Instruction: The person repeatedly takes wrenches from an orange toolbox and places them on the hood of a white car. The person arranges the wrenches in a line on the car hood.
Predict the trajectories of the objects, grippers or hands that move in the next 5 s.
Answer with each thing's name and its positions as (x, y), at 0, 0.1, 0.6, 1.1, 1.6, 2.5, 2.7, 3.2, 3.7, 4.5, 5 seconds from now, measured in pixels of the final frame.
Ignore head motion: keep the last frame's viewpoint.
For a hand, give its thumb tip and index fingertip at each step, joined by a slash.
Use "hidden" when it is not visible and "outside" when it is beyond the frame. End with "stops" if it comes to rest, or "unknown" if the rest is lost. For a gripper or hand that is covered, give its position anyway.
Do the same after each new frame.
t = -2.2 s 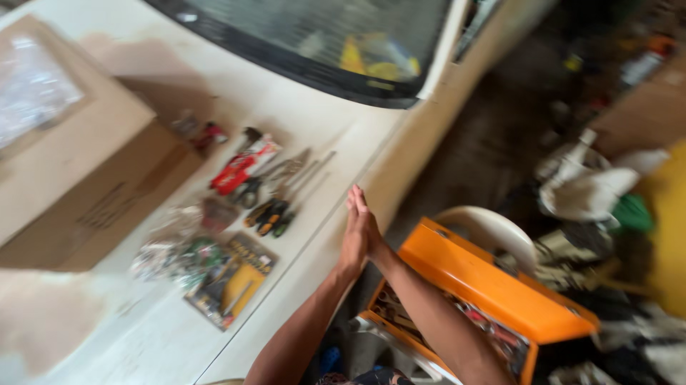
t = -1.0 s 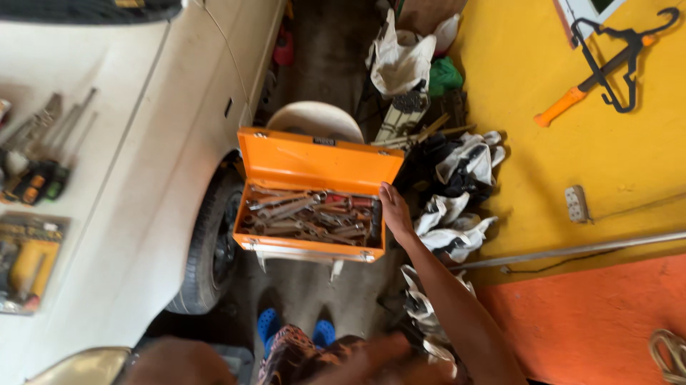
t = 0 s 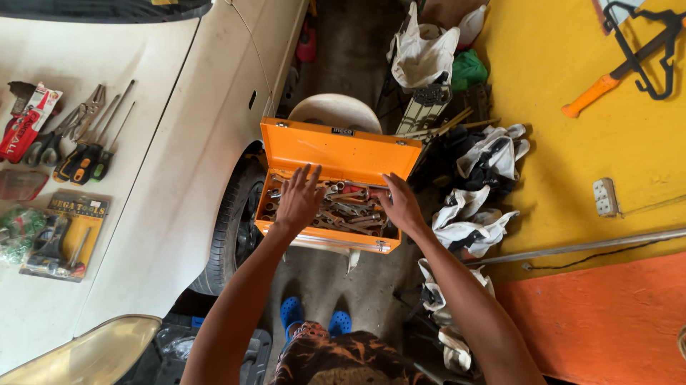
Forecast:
large dull steel combination wrench: (308, 201) (308, 201) (308, 201) (308, 201) (308, 201) (308, 201) (313, 197) (313, 198) (327, 175) (308, 175) (222, 150)
left hand: (326, 189)/(317, 167) (324, 189)/(316, 166) (329, 178)/(328, 164) (400, 229)/(403, 222) (328, 189)/(332, 180) (283, 221)/(283, 217) (287, 225)/(287, 222) (287, 221)/(289, 217) (305, 185)/(304, 179) (286, 199)/(273, 182) (212, 188)/(196, 180)
right hand: (379, 192)/(385, 172) (378, 193)/(384, 173) (362, 190)/(363, 169) (335, 184)/(324, 170) (346, 195)/(346, 190) (342, 203)/(345, 193) (345, 204)/(349, 195) (346, 194)/(347, 193) (377, 186)/(379, 184) (361, 169)/(360, 160) (278, 136)/(273, 124)

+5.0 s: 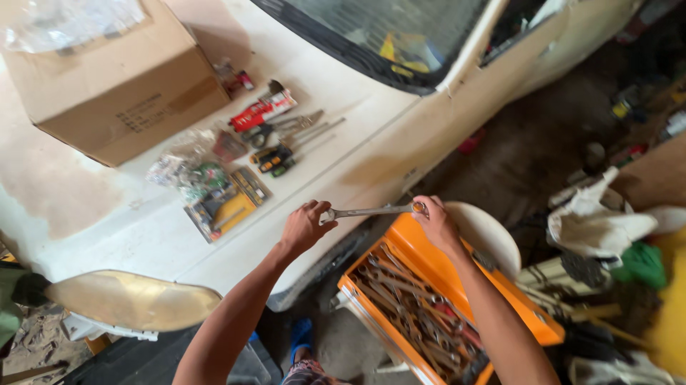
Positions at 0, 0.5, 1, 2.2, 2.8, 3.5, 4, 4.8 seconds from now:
large dull steel combination wrench: (372, 212) (330, 148) (343, 120) (369, 116) (364, 101) stops
left hand: (335, 223)/(327, 207) (304, 175)/(297, 165) (317, 148)/(316, 144) (349, 141)/(347, 137) (355, 139)/(346, 124) (384, 156)/(384, 132) (423, 232)/(424, 204) (403, 256)/(406, 233)
right hand: (414, 213)/(416, 200) (370, 146)/(367, 132) (375, 120)/(376, 105) (394, 119)/(395, 112) (385, 128)/(396, 105) (415, 203)/(447, 186) (474, 290)/(511, 279) (463, 310)/(482, 295)

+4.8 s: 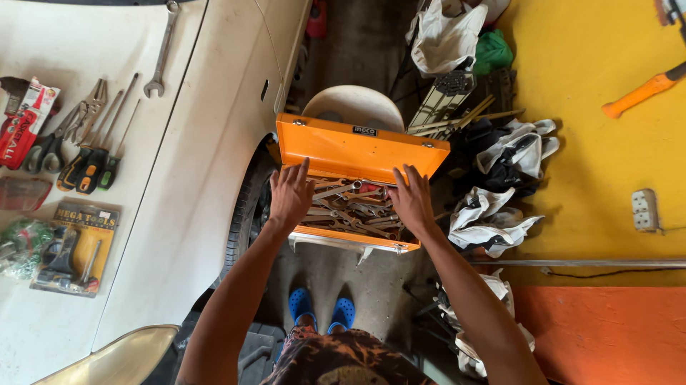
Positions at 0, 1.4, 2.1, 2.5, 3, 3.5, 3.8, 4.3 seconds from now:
large shiny combination wrench: (332, 191) (334, 198) (354, 181) (366, 185) (369, 182) (367, 187) (357, 188) (273, 148)
left hand: (315, 181)/(304, 159) (308, 212)/(310, 204) (320, 178)/(323, 170) (321, 182)/(327, 178) (329, 192)/(321, 170) (324, 197)/(317, 176) (317, 205)/(308, 183) (251, 183)/(238, 167)
right hand: (390, 191)/(396, 168) (364, 198)/(364, 199) (397, 186)/(394, 182) (417, 187)/(414, 179) (413, 183)/(416, 168) (410, 184)/(412, 170) (398, 176)/(399, 159) (324, 121)/(325, 107)

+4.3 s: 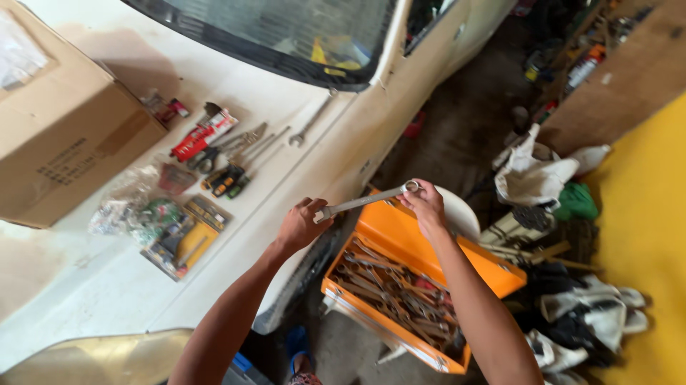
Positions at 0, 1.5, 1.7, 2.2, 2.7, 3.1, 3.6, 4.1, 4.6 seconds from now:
large shiny combination wrench: (367, 200) (310, 120) (310, 120) (310, 122) (309, 114) (295, 98) stops
left hand: (329, 222)/(324, 205) (298, 151)/(287, 140) (298, 150)/(289, 142) (297, 150)/(289, 144) (299, 144)/(289, 139) (313, 149)/(305, 133) (346, 169)/(344, 150) (378, 234)/(376, 211) (376, 257)/(377, 234)
right hand: (407, 193)/(411, 181) (333, 100)/(334, 99) (333, 101)/(333, 101) (334, 105)/(334, 105) (336, 107)/(343, 93) (347, 145)/(360, 127) (395, 208)/(413, 193) (443, 279)/(465, 264) (445, 300)/(462, 286)

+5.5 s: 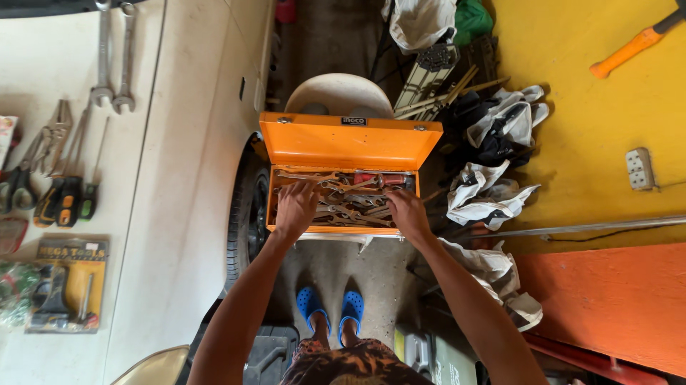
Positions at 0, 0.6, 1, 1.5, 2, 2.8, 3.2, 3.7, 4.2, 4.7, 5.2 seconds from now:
small combination wrench: (358, 186) (358, 186) (358, 186) (358, 186) (358, 186) (358, 186) (351, 184) (357, 187) (362, 188) (351, 200) (254, 176)
left hand: (317, 193)/(315, 181) (325, 204)/(323, 201) (322, 205)/(319, 204) (326, 208)/(318, 207) (322, 211)/(319, 209) (339, 197)/(334, 202) (332, 190)/(332, 193) (333, 188)/(335, 192) (335, 189)/(334, 180) (326, 204)/(320, 194) (247, 193)/(240, 184)
right hand: (388, 203)/(387, 194) (378, 203)/(379, 199) (386, 197)/(386, 190) (385, 200)/(385, 191) (388, 205)/(388, 195) (382, 206)/(385, 197) (375, 202)/(375, 199) (377, 190)/(377, 184) (389, 194)/(388, 183) (380, 188)/(377, 176) (296, 143)/(292, 131)

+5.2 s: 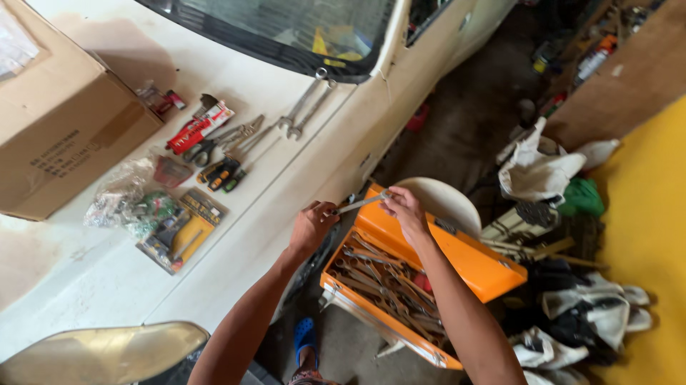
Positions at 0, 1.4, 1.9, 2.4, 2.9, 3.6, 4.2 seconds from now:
small combination wrench: (359, 204) (288, 89) (282, 78) stops
left hand: (337, 216)/(334, 207) (286, 127)/(283, 123) (282, 126)/(282, 119) (305, 134)/(306, 123) (351, 168)/(352, 151) (385, 235)/(387, 218) (380, 231)/(379, 216)
right hand: (389, 200)/(389, 190) (312, 100)/(316, 101) (315, 104)/(319, 94) (330, 140)/(336, 119) (380, 188)/(395, 169) (429, 275)/(446, 256) (425, 276)/(440, 257)

